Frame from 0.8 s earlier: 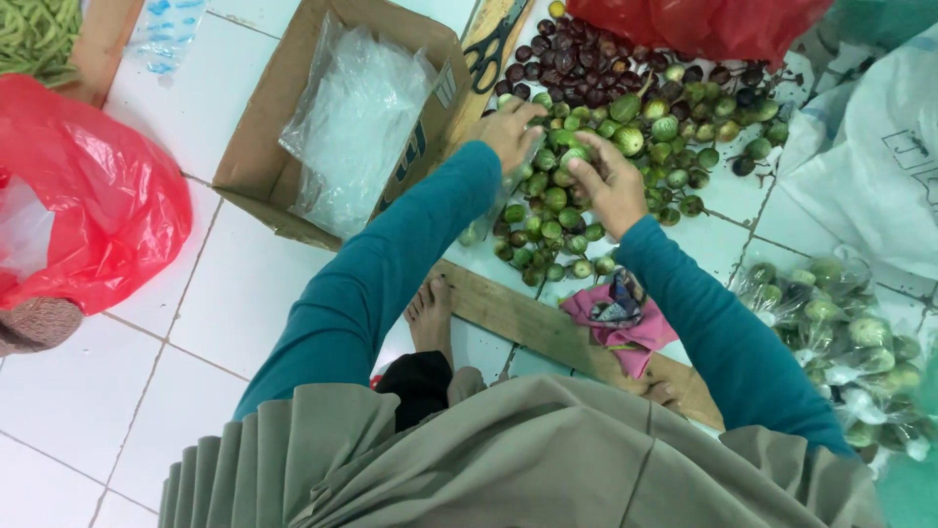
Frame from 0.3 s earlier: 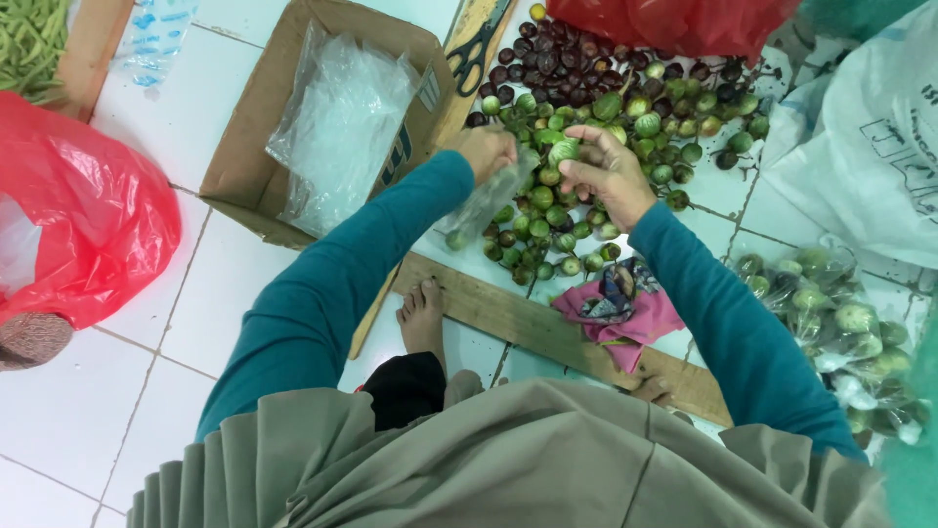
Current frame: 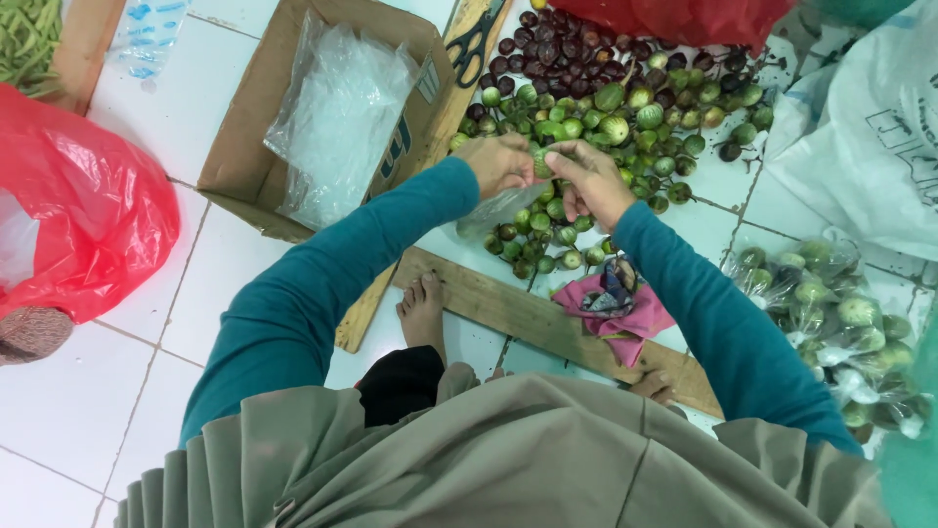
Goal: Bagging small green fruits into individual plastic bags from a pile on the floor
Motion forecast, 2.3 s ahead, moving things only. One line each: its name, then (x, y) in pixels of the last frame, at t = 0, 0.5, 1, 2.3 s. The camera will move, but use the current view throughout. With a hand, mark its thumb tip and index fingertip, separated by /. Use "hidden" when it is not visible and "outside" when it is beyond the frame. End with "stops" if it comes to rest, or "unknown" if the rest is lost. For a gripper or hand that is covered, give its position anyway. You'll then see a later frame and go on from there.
small clear plastic bag: (495, 210) (490, 196) (536, 188) (536, 188)
left hand: (528, 187)/(524, 182) (510, 180)/(507, 174) (546, 150)/(560, 122) (561, 258)/(552, 237)
right hand: (549, 153)/(546, 149) (531, 149)/(524, 137) (662, 263)/(663, 246) (629, 274)/(651, 257)

